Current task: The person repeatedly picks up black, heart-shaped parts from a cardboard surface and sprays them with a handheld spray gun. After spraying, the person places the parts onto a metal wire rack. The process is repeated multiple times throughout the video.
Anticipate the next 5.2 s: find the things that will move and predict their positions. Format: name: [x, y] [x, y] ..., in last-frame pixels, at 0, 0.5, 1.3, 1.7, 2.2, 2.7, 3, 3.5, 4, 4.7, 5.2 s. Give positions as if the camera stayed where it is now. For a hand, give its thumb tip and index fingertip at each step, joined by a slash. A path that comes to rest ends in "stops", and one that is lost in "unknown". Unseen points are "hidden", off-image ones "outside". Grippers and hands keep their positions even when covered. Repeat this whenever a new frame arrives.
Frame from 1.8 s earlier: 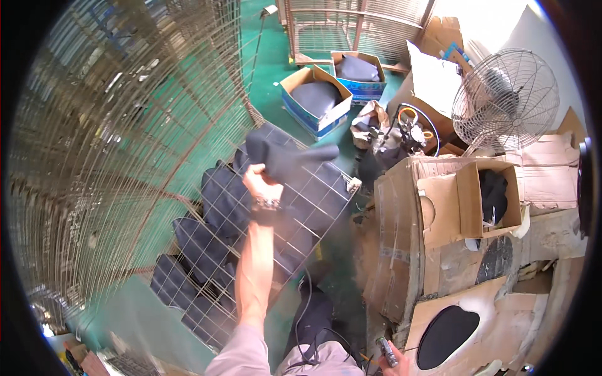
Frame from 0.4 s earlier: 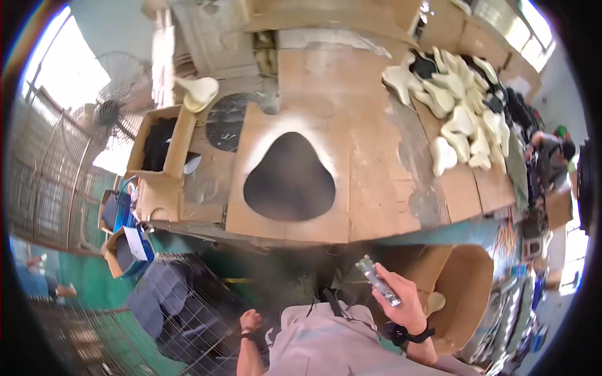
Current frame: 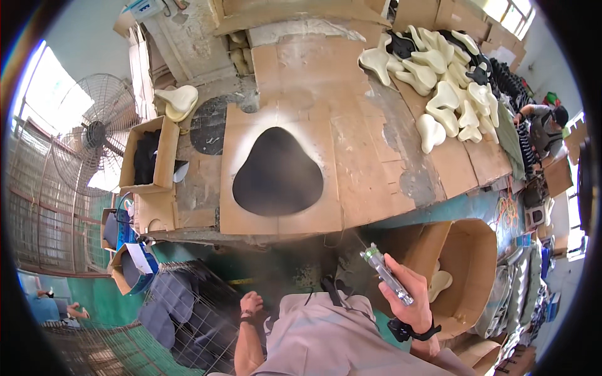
metal spray gun: [387, 274] [353, 283] [393, 272] [366, 253] [369, 266] [371, 270] [376, 264] [394, 269] [370, 297] [367, 274] [372, 246]
black heart-shaped saddle cover: [277, 176] [277, 176] [277, 176] [277, 176] [277, 176] [277, 176] [277, 176] [277, 176] [277, 176] [275, 176] [279, 133]
left hand: [255, 294]/[256, 293] [255, 309]/[257, 310] [251, 289]/[253, 288] [254, 300]/[255, 298] [250, 298]/[253, 296] [252, 295]/[254, 294] [252, 296]/[253, 297] [252, 288]/[251, 290] [242, 233]/[241, 229] [246, 195]/[245, 194] [241, 131]/[245, 121]
right hand: [384, 286]/[388, 257] [357, 295]/[351, 263] [388, 283]/[393, 256] [363, 265]/[366, 235] [369, 281]/[369, 248] [368, 287]/[367, 255] [373, 282]/[376, 248] [389, 283]/[394, 253] [367, 308]/[372, 279] [367, 283]/[369, 259] [372, 259]/[370, 229]

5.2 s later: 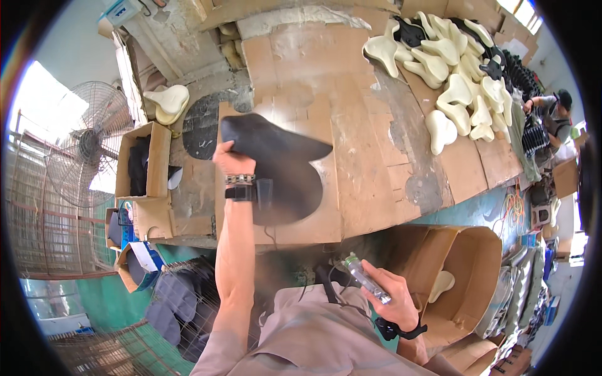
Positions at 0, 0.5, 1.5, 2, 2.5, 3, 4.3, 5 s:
metal spray gun: [367, 279] [315, 274] [198, 318] [240, 314] [349, 317] [351, 310] [336, 304] [351, 314]
black heart-shaped saddle cover: [271, 143] [170, 254] [182, 361] [193, 347] stops
left hand: [228, 144]/[232, 131] [167, 275]/[165, 262] [193, 375]/[191, 371] [215, 315]/[217, 312] [252, 318]/[251, 320] [248, 302]/[249, 298] [247, 303]/[249, 302] [244, 293]/[246, 291]
right hand: [366, 291]/[366, 263] [320, 283]/[308, 261] [199, 324]/[201, 316] [246, 326]/[240, 312] [347, 326]/[349, 302] [353, 319]/[350, 294] [337, 312]/[333, 286] [349, 325]/[349, 299]

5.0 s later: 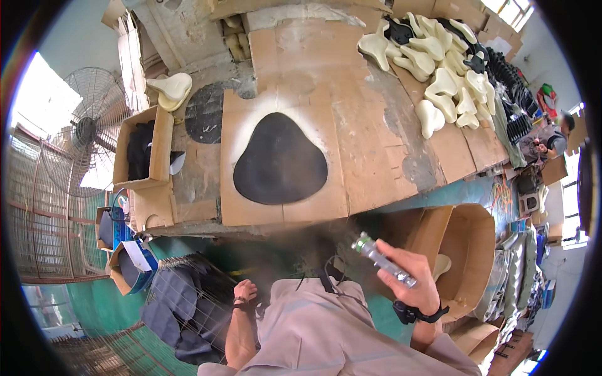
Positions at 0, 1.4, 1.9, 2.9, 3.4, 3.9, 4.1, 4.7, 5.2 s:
metal spray gun: [384, 260] [401, 266] [403, 280] [388, 257] [349, 285] [260, 318] [244, 321] [263, 326] [387, 278]
black heart-shaped saddle cover: [279, 164] [279, 164] [282, 163] [231, 120] [185, 333] [230, 374] outside outside hidden
left hand: [249, 282]/[250, 280] [246, 258]/[246, 253] [250, 193]/[244, 189] [183, 160]/[186, 138] [213, 356]/[202, 344] outside outside [248, 308]/[247, 303] [261, 300]/[262, 302]
right hand: [382, 275]/[381, 244] [397, 281]/[399, 253] [400, 291]/[404, 264] [387, 267]/[387, 242] [357, 292]/[336, 278] [269, 325]/[250, 313] [253, 327]/[235, 316] [272, 334]/[252, 318] [383, 288]/[387, 260]

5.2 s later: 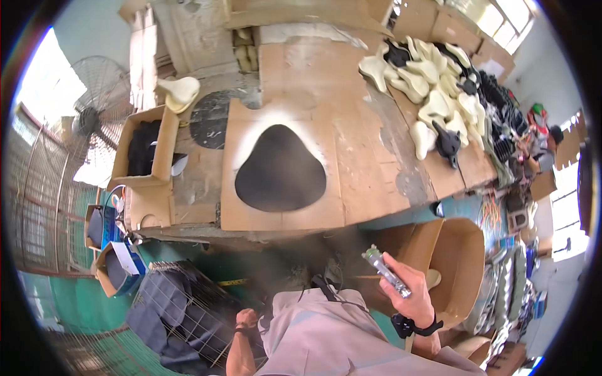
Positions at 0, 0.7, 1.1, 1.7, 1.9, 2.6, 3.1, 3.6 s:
metal spray gun: [387, 272] [376, 264] [401, 267] [383, 241] [369, 259] [392, 248] [380, 262] [398, 270]
left hand: [252, 309]/[253, 311] [250, 299]/[251, 297] [249, 303]/[251, 302] [252, 299]/[253, 297] [252, 305]/[252, 304] [250, 294]/[252, 293] [251, 298]/[252, 299] [245, 281]/[245, 279]
right hand: [384, 282]/[386, 254] [378, 279]/[372, 246] [400, 277]/[400, 252] [380, 253]/[382, 225] [370, 271]/[366, 239] [389, 262]/[392, 232] [383, 271]/[381, 241] [397, 280]/[396, 250]

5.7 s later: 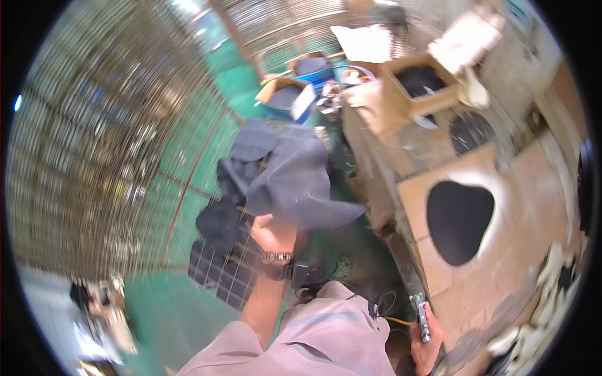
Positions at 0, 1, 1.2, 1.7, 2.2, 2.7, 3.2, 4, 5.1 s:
metal spray gun: [420, 318] [299, 246] [298, 244] [292, 251] [373, 291] [445, 347] [445, 323] [460, 331] [442, 334]
black heart-shaped saddle cover: [296, 183] [188, 268] [206, 267] [213, 261] [207, 260] stops
left hand: [269, 217]/[276, 196] [178, 280]/[177, 277] [208, 289]/[216, 279] [224, 268]/[222, 276] [292, 254]/[295, 250] [315, 232]/[317, 229] [318, 238]/[321, 237] [339, 223]/[341, 223] [334, 225]/[333, 225]
right hand: [417, 323]/[429, 303] [297, 255]/[300, 236] [295, 253]/[299, 237] [293, 253]/[290, 242] [364, 304]/[382, 281] [435, 348]/[460, 340] [431, 338]/[461, 314] [450, 333]/[475, 325] [431, 340]/[459, 325]

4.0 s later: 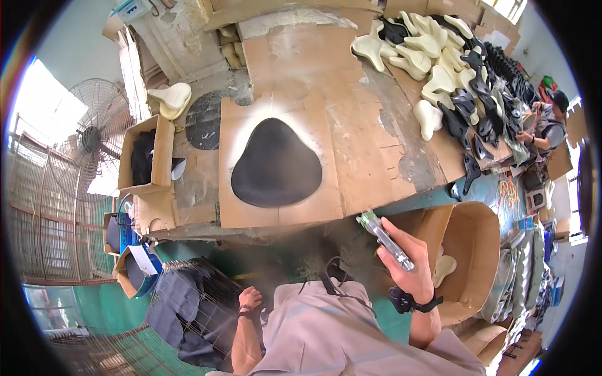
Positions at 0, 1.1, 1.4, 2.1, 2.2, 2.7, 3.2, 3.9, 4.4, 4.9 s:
metal spray gun: [386, 241] [377, 268] [373, 268] [386, 267] [377, 266] [409, 267] [394, 246] [350, 273] [279, 322] [273, 328]
black heart-shaped saddle cover: [276, 167] [276, 167] [276, 167] [276, 167] [276, 167] [280, 167] [264, 136] [227, 333] outside outside
left hand: [254, 291]/[255, 288] [256, 294]/[255, 296] [254, 292]/[256, 289] [231, 216]/[229, 212] [231, 205]/[228, 202] [248, 197]/[242, 192] [228, 145]/[228, 138] [240, 350]/[231, 342] outside outside
right hand: [383, 252]/[386, 221] [380, 278]/[374, 247] [377, 277]/[371, 246] [385, 280]/[384, 250] [378, 284]/[373, 255] [405, 280]/[410, 250] [394, 255]/[394, 229] [358, 279]/[336, 266] [289, 325]/[268, 320] [283, 333]/[267, 325]

